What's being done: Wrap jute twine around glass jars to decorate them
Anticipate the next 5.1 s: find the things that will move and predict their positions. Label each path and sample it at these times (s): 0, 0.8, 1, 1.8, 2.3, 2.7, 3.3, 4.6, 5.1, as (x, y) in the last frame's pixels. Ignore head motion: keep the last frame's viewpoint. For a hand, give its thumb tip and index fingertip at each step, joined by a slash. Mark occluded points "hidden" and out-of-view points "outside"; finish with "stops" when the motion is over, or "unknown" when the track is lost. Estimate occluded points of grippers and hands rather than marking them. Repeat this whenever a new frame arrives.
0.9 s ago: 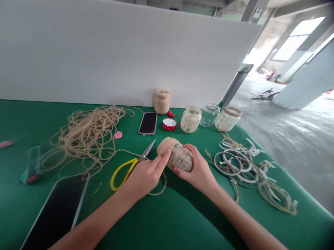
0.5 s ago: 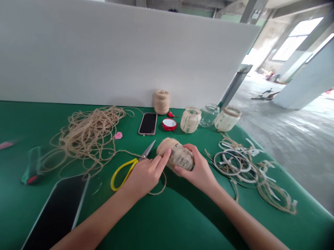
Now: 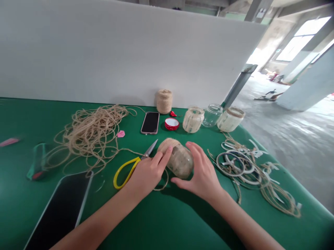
left hand: (156, 163)/(170, 149) (159, 164)/(172, 151) (160, 165)/(173, 152) (160, 164)/(172, 150) (159, 165)/(174, 150) (158, 166)/(174, 149) (159, 168)/(174, 150) (160, 165)/(173, 149) (163, 165)/(175, 150)
right hand: (175, 176)/(185, 145) (180, 169)/(185, 148) (180, 169)/(185, 148) (175, 178)/(182, 148) (181, 170)/(184, 148) (182, 165)/(187, 147) (180, 168)/(188, 144) (185, 166)/(185, 146) (181, 172)/(182, 149)

